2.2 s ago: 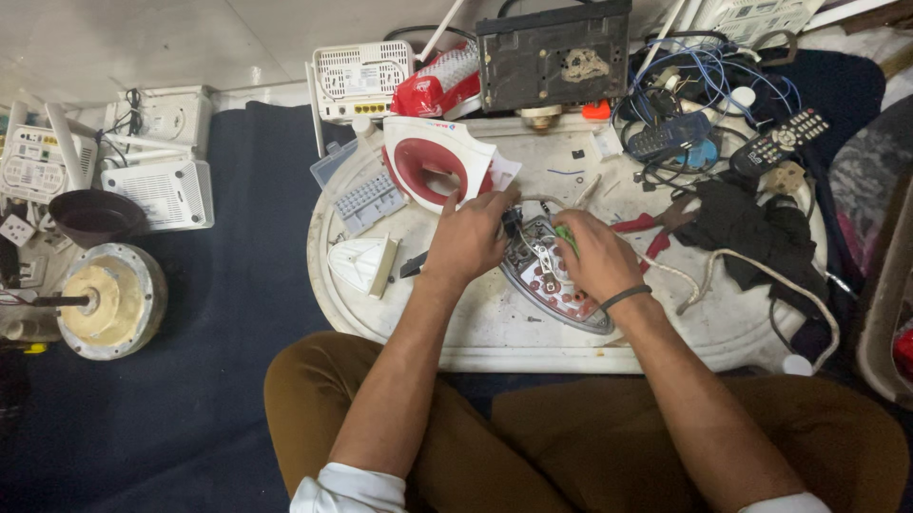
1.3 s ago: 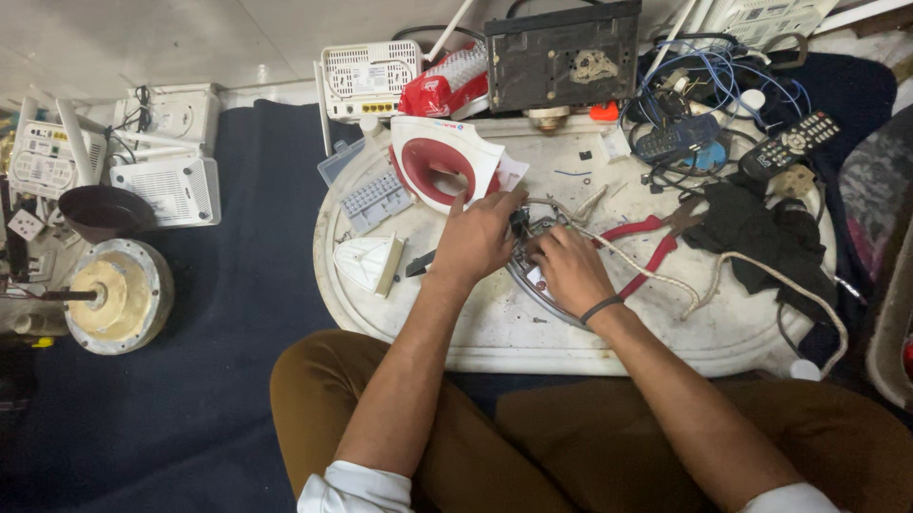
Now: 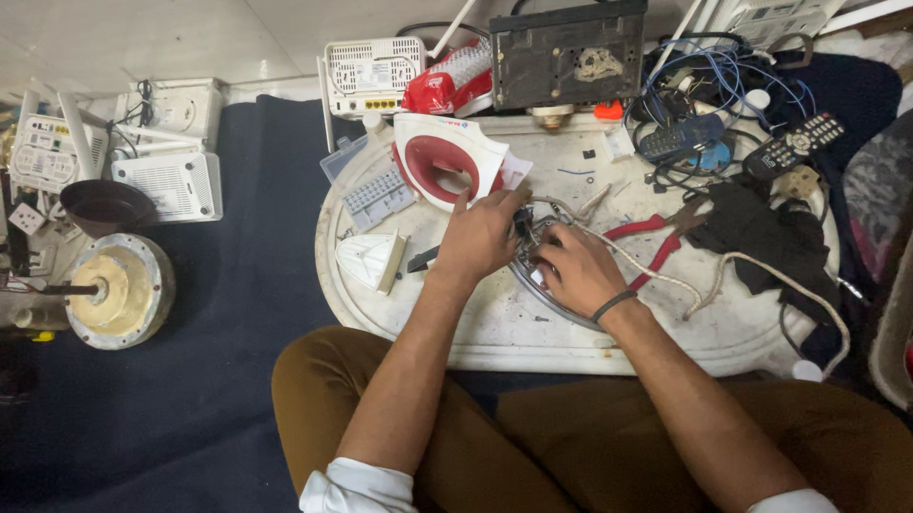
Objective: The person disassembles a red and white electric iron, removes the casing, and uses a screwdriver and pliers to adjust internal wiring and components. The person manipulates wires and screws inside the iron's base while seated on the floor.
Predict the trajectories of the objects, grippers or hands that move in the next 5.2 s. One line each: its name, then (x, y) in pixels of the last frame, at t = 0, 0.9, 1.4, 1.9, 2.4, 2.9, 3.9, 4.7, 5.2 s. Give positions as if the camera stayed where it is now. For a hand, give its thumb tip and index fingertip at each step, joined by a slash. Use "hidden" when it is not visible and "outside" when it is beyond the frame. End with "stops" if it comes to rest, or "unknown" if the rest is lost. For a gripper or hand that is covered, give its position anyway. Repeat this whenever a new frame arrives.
right hand: (544, 269)/(538, 258) (545, 254)/(546, 246) (550, 263)/(552, 258) (549, 265)/(558, 261) (544, 258)/(554, 261) (540, 257)/(546, 242) (541, 259)/(535, 250) (563, 236)/(566, 224) (567, 241)/(566, 212)

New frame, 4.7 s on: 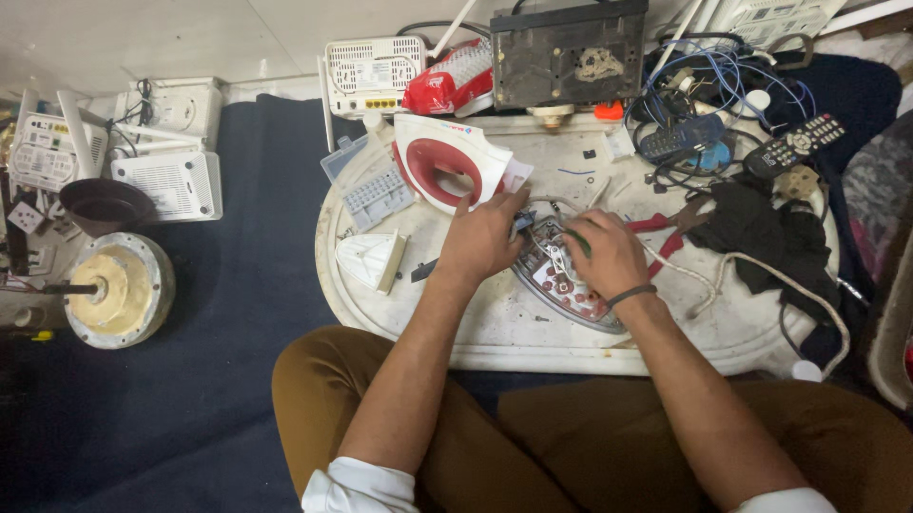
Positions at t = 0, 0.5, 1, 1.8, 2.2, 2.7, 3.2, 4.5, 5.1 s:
green-handled screwdriver: (576, 241) (573, 238) (597, 212) (605, 230) (617, 230) (618, 223) (608, 229) (614, 224) (605, 227)
left hand: (519, 240)/(523, 189) (515, 236)/(524, 188) (514, 236)/(523, 187) (517, 236)/(525, 188) (515, 238)/(524, 188) (527, 244)/(534, 192) (499, 222)/(515, 187) (540, 240)/(552, 218) (540, 266)/(553, 254)
right hand: (564, 237)/(566, 224) (567, 242)/(566, 212) (582, 216)/(594, 199) (593, 248)/(587, 239) (602, 239)/(602, 232) (597, 233)/(610, 219) (583, 239)/(587, 226) (589, 232)/(586, 223) (584, 250)/(588, 240)

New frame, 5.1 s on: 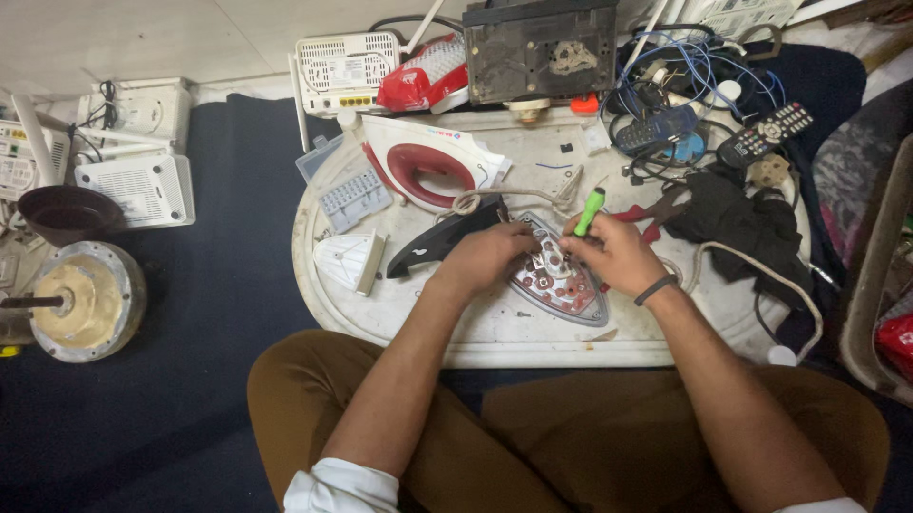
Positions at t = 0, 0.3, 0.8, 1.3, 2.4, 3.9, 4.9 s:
green-handled screwdriver: (585, 221) (584, 226) (582, 224) (576, 240) (605, 207) (586, 221) (592, 217)
right hand: (565, 245)/(568, 234) (564, 250)/(572, 239) (561, 245)/(564, 236) (558, 252)/(556, 237) (584, 218)/(588, 208) (574, 228)/(577, 217) (581, 219)/(583, 215)

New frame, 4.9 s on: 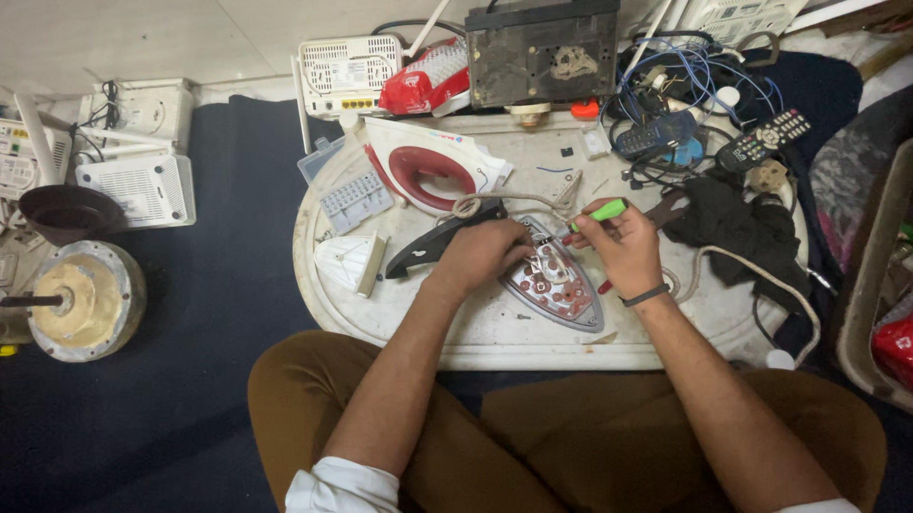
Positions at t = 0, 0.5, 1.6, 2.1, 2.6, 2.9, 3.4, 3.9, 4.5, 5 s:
green-handled screwdriver: (592, 217) (592, 215) (595, 214) (597, 216) (599, 216) (600, 216) (601, 220) (598, 218) (577, 234) (573, 238)
right hand: (581, 219)/(582, 215) (580, 221)/(582, 214) (583, 217)/(589, 209) (586, 218)/(591, 217) (589, 215)/(586, 196) (590, 214)/(588, 193) (593, 215)/(589, 193) (588, 214)/(585, 197) (557, 245)/(583, 238) (554, 251)/(583, 239)

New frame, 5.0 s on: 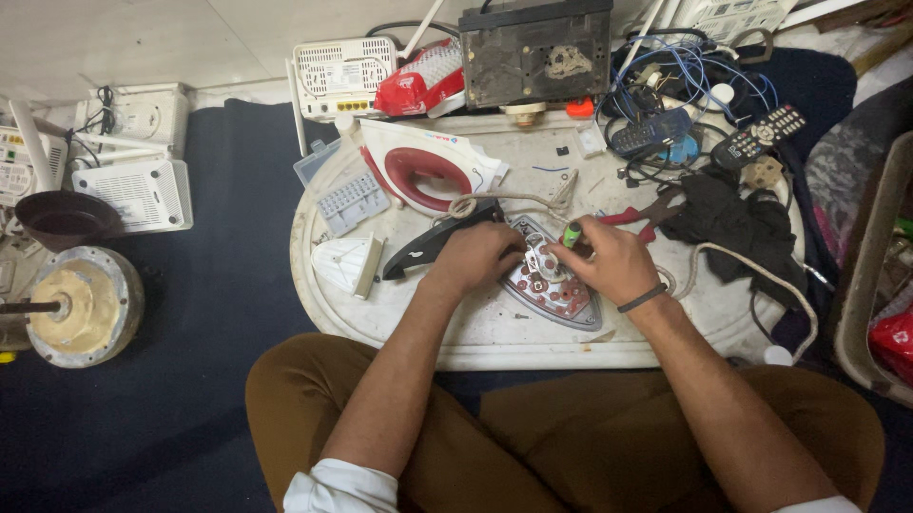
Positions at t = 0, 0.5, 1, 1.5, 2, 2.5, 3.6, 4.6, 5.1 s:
left hand: (519, 259)/(519, 249) (546, 261)/(549, 243) (553, 264)/(556, 246) (552, 263)/(555, 246) (552, 262)/(556, 243) (552, 261)/(556, 244) (531, 261)/(542, 242) (519, 262)/(525, 240) (519, 256)/(525, 237)
right hand: (551, 250)/(580, 238) (550, 256)/(569, 236) (551, 259)/(570, 237) (552, 258)/(571, 237) (550, 259)/(570, 238) (549, 257)/(569, 237) (547, 261)/(568, 238) (563, 237)/(575, 224) (551, 246)/(552, 230)

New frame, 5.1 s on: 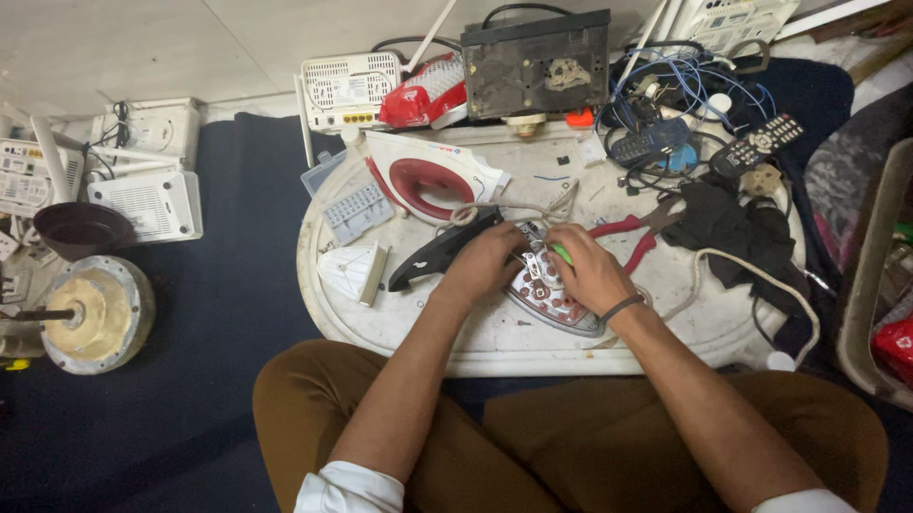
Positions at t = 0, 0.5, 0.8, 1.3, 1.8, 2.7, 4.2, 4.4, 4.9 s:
red-handled pliers: (646, 225) (646, 225) (646, 225) (646, 225) (641, 226) (616, 219) (546, 224) (546, 225) (532, 226)
white braided power cord: (699, 252) (699, 252) (701, 252) (702, 253) (702, 253) (702, 253) (682, 249) stops
left hand: (519, 266)/(525, 247) (519, 265)/(525, 244) (520, 264)/(527, 248) (521, 268)/(526, 250) (520, 271)/(520, 255) (520, 272)/(521, 262) (529, 221)/(540, 208) (533, 222)/(547, 204) (533, 218)/(540, 185)
right hand: (550, 256)/(551, 239) (548, 261)/(546, 240) (603, 221)/(603, 208) (586, 270)/(584, 226) (579, 254)/(579, 235) (611, 210)/(614, 192) (569, 244)/(580, 242) (572, 237)/(584, 233) (594, 220)/(602, 215)

